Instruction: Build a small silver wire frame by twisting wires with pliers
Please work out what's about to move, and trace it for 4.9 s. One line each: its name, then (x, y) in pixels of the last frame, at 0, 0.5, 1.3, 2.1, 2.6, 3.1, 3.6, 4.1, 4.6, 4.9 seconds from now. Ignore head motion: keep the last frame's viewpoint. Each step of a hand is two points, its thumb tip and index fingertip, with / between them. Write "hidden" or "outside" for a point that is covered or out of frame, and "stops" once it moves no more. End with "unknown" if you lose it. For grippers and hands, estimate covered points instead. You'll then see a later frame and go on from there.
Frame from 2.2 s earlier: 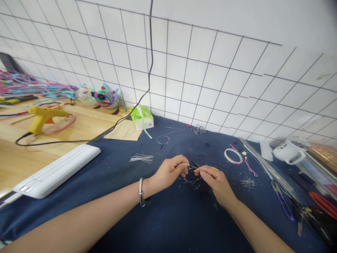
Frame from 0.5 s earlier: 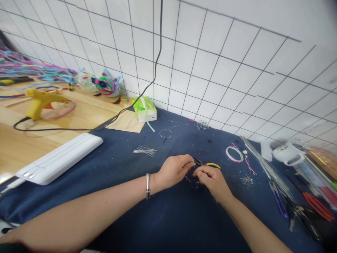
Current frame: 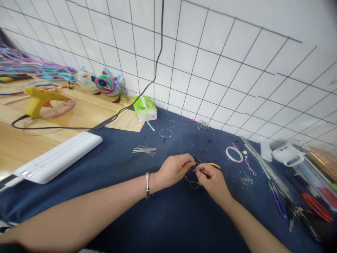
small silver wire frame: (192, 178) (193, 179) (186, 165) (177, 147) (178, 147) (179, 149) (179, 150) (180, 150) (180, 151) (182, 151)
yellow-handled pliers: (204, 165) (204, 165) (204, 167) (196, 144) (194, 149) stops
left hand: (192, 162)/(192, 166) (194, 167)/(195, 169) (189, 154)/(189, 159) (178, 135)/(179, 140) (181, 138)/(182, 142) (182, 142)/(183, 144) (182, 143)/(183, 146) (183, 144)/(184, 146) (184, 144)/(185, 144) (185, 145)/(186, 143)
right hand: (198, 173)/(195, 174) (200, 173)/(196, 176) (203, 171)/(206, 158) (200, 148)/(197, 146) (197, 153)/(196, 149) (197, 153)/(195, 151) (197, 154)/(195, 152) stops

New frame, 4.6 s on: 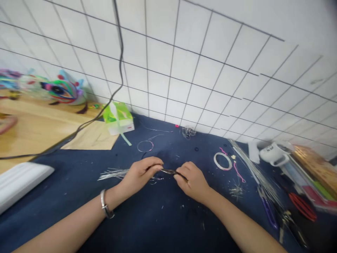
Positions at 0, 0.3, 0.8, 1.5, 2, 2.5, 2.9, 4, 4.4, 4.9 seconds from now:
small silver wire frame: (157, 176) (160, 174) (156, 173) (150, 168) (137, 150) (117, 144) (132, 154) (154, 153) (154, 156) (155, 157)
yellow-handled pliers: (174, 173) (177, 172) (183, 167) (188, 174) (188, 174) (188, 174) (186, 173) (184, 167) (185, 168) (178, 158)
left hand: (161, 166)/(164, 165) (163, 167)/(165, 162) (161, 162)/(161, 159) (149, 156)/(151, 152) (127, 141)/(126, 137) (105, 131)/(106, 128) (128, 142)/(131, 140) (151, 140)/(155, 142) (152, 142)/(157, 144) (154, 145)/(158, 146)
right hand: (178, 176)/(177, 175) (179, 175)/(177, 174) (186, 171)/(185, 167) (251, 177)/(249, 175) (251, 182)/(251, 183) (259, 178)/(257, 176) (192, 174)/(190, 171) (181, 178)/(182, 159) (188, 172)/(187, 166) (179, 160)/(178, 162)

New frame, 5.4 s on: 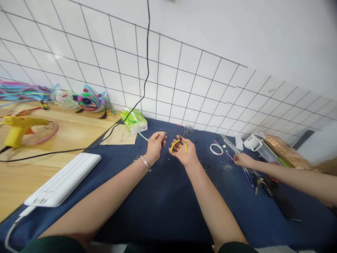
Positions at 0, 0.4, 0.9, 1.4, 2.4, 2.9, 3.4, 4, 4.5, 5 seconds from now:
small silver wire frame: (166, 141) (166, 148) (165, 151) (164, 151) (164, 150) (164, 150) (164, 150) (163, 147) (164, 145) (167, 143)
yellow-handled pliers: (179, 143) (179, 145) (177, 150) (176, 150) (176, 150) (176, 150) (176, 150) (177, 146) stops
left hand: (164, 134)/(167, 134) (165, 138)/(167, 139) (166, 141)/(169, 142) (167, 142)/(169, 143) (166, 142)/(168, 143) (166, 142)/(169, 143) (167, 143)/(169, 143) (164, 139)/(166, 138) (166, 141)/(168, 140) (168, 140)/(170, 140)
right hand: (183, 138)/(177, 138) (179, 147)/(177, 148) (177, 153)/(178, 150) (177, 153)/(177, 150) (177, 152)/(177, 152) (177, 152)/(178, 150) (177, 152)/(177, 150) (178, 149)/(177, 148) stops

